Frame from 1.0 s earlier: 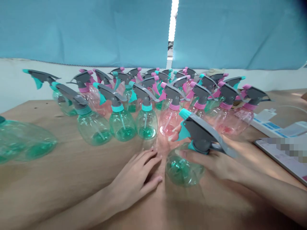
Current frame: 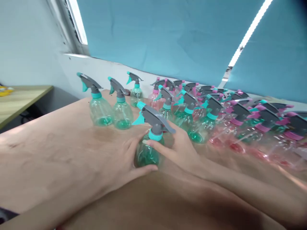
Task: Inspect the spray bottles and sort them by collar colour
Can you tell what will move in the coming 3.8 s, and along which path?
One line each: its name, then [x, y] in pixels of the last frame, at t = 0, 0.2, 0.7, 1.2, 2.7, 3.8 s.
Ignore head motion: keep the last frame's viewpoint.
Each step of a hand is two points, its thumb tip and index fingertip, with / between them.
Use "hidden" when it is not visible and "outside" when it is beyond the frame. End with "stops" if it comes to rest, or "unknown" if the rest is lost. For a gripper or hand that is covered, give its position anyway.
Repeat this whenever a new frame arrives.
green spray bottle with teal collar: [151, 142] [142, 129] [142, 117] [141, 114] [142, 109] [142, 109]
green spray bottle with teal collar: [166, 110] [166, 110] [166, 110] [166, 110] [163, 115] [222, 162]
left hand: [154, 163]/[149, 132] [140, 148]/[132, 125] [138, 153]/[136, 133] [141, 154]/[139, 135] [141, 152]/[143, 139] [238, 191]/[224, 150]
right hand: [148, 143]/[154, 138] [137, 124]/[142, 119] [137, 110]/[143, 108] [138, 106]/[144, 103] [165, 91]/[167, 85] [268, 184]/[245, 130]

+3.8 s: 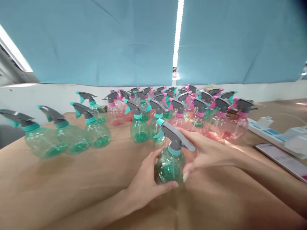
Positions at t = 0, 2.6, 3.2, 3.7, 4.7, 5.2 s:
green spray bottle with teal collar: [171, 160] [192, 151] [192, 152] [192, 152] [192, 152] [195, 154]
left hand: [177, 185]/[166, 149] [170, 173]/[167, 151] [170, 173]/[169, 150] [170, 172]/[170, 149] [169, 171]/[169, 150] [169, 168]/[169, 149]
right hand: [181, 174]/[163, 130] [181, 134]/[173, 124] [182, 136]/[174, 127] [185, 136]/[176, 134] [180, 137]/[171, 126] [187, 138]/[184, 139]

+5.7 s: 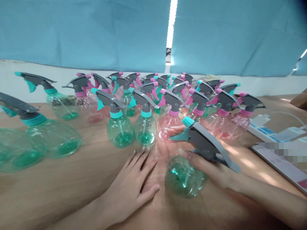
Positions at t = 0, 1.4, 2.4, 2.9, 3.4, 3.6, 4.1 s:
right hand: [183, 150]/[170, 130] [177, 154]/[165, 132] [176, 154]/[162, 141] [181, 155]/[179, 154] unknown

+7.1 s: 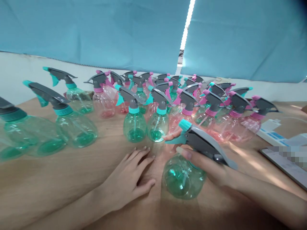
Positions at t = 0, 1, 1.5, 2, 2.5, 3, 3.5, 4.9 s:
green spray bottle with teal collar: hidden [187, 169] [187, 169] [191, 171] [190, 169] [185, 168] [109, 148] [106, 124]
left hand: [152, 180]/[155, 158] [152, 178]/[155, 159] [152, 178]/[155, 157] [152, 176]/[155, 157] [152, 175]/[155, 157] [131, 187]/[136, 164] [76, 215]/[87, 185] [98, 189]/[106, 168]

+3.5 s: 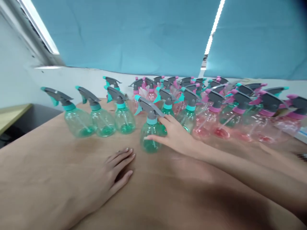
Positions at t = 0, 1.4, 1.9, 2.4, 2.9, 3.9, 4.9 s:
green spray bottle with teal collar: [152, 130] [144, 114] stops
green spray bottle with teal collar: [167, 112] [167, 112] [167, 112] [167, 117] [190, 152] [241, 151] [225, 135]
left hand: [132, 172]/[135, 156] [142, 160]/[146, 147] [142, 159]/[145, 145] [142, 153]/[146, 146] [196, 172]/[186, 138] [222, 182]/[214, 141] [189, 160]/[192, 144]
right hand: [147, 138]/[155, 123] [155, 124]/[158, 114] [166, 114]/[172, 108] [162, 117]/[172, 114] [193, 159]/[203, 156] [230, 129]/[220, 128] [221, 119]/[230, 128]

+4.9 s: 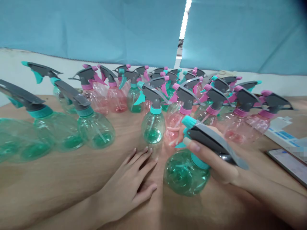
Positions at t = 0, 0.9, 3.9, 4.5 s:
green spray bottle with teal collar: [189, 165] [191, 166] hidden [194, 169]
right hand: [184, 142]/[196, 156] [180, 146]/[171, 137] unknown

